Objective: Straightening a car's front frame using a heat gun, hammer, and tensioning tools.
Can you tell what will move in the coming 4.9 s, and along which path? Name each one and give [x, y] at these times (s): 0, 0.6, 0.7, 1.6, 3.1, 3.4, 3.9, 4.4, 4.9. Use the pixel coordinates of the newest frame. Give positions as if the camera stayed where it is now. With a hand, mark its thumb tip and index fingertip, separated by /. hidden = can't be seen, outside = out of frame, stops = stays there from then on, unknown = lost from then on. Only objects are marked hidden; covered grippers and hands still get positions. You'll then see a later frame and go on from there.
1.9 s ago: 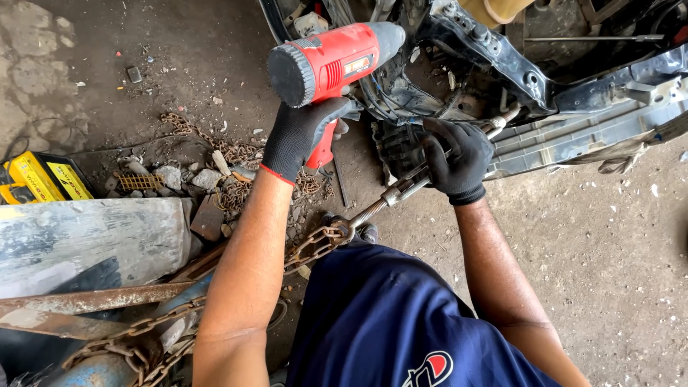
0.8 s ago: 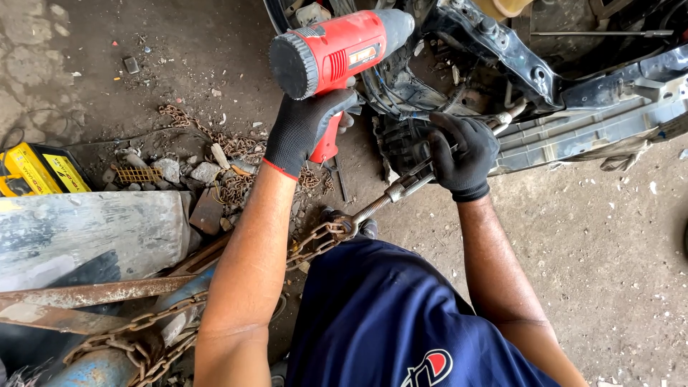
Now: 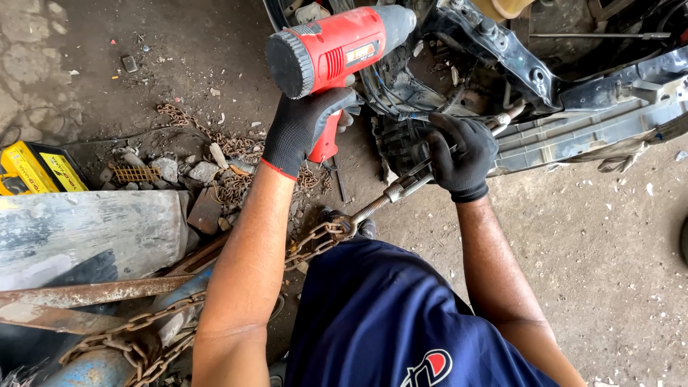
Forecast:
red and grey heat gun: [338, 51] [337, 50] [337, 48] [337, 49] [337, 48] [338, 51] [350, 64] [347, 67] [352, 68]
left hand: [349, 95]/[345, 86] [348, 95]/[349, 81] [348, 94]/[349, 79] [348, 94]/[346, 76] [347, 93]/[344, 77] [348, 96]/[346, 81] [349, 112]/[341, 88] [345, 119]/[328, 97] [350, 121]/[335, 85]

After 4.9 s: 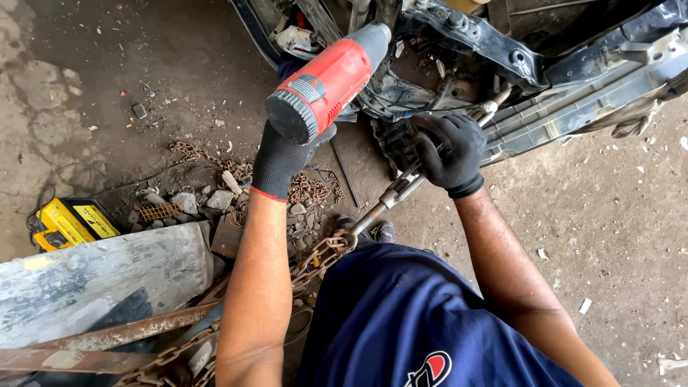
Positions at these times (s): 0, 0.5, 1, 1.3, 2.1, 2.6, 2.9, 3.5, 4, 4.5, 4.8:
red and grey heat gun: [329, 82] [328, 81] [327, 80] [327, 80] [326, 81] [326, 85] [327, 87] [328, 86] [326, 78] [320, 67] [321, 70]
left hand: [335, 132]/[315, 100] [334, 131]/[318, 102] [334, 130]/[318, 99] [334, 131]/[318, 99] [333, 130]/[316, 97] [331, 132]/[318, 101] [332, 132]/[317, 101] [334, 131]/[318, 100] [334, 127]/[318, 96] [331, 119]/[312, 87] [332, 119]/[314, 88]

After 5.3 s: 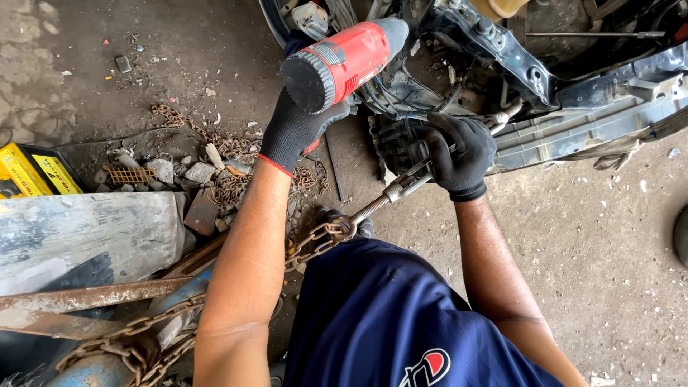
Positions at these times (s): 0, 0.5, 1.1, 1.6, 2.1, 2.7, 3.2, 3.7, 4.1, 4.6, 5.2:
red and grey heat gun: [345, 62] [347, 65] [347, 63] [345, 55] [368, 63] [362, 57] [359, 63] [356, 59] [325, 68] [324, 90] [319, 87]
left hand: [347, 111]/[333, 72] [348, 113]/[336, 77] [349, 112]/[336, 76] [351, 106]/[335, 71] [362, 110]/[347, 70] [361, 105]/[349, 69] [358, 109]/[345, 72] [350, 103]/[342, 64] [323, 109]/[327, 93] [326, 126]/[331, 111] [326, 124]/[331, 109]

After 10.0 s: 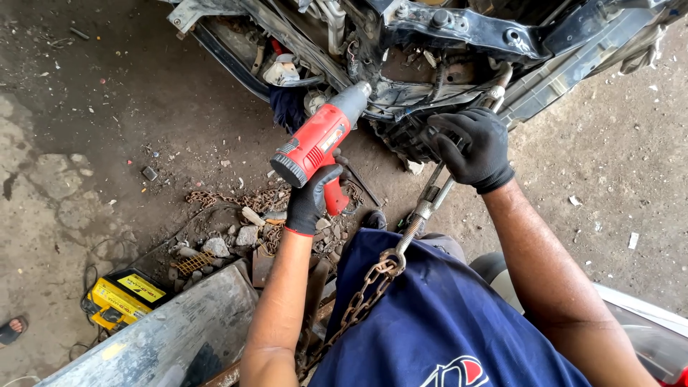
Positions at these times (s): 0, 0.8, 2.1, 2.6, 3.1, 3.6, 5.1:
red and grey heat gun: [320, 135] [318, 134] [326, 141] [345, 131] [340, 124] [350, 120] [345, 111]
left hand: [337, 168]/[336, 152] [336, 167]/[335, 149] [349, 177]/[340, 157] [360, 168]/[354, 161] [356, 162]/[346, 150] [365, 154]/[354, 142] [362, 146]/[352, 135]
right hand: [437, 139]/[435, 118] [438, 139]/[436, 119] [456, 142]/[454, 127] [462, 136]/[459, 121] [466, 138]/[464, 122] [461, 133]/[459, 125] [459, 127]/[454, 112]

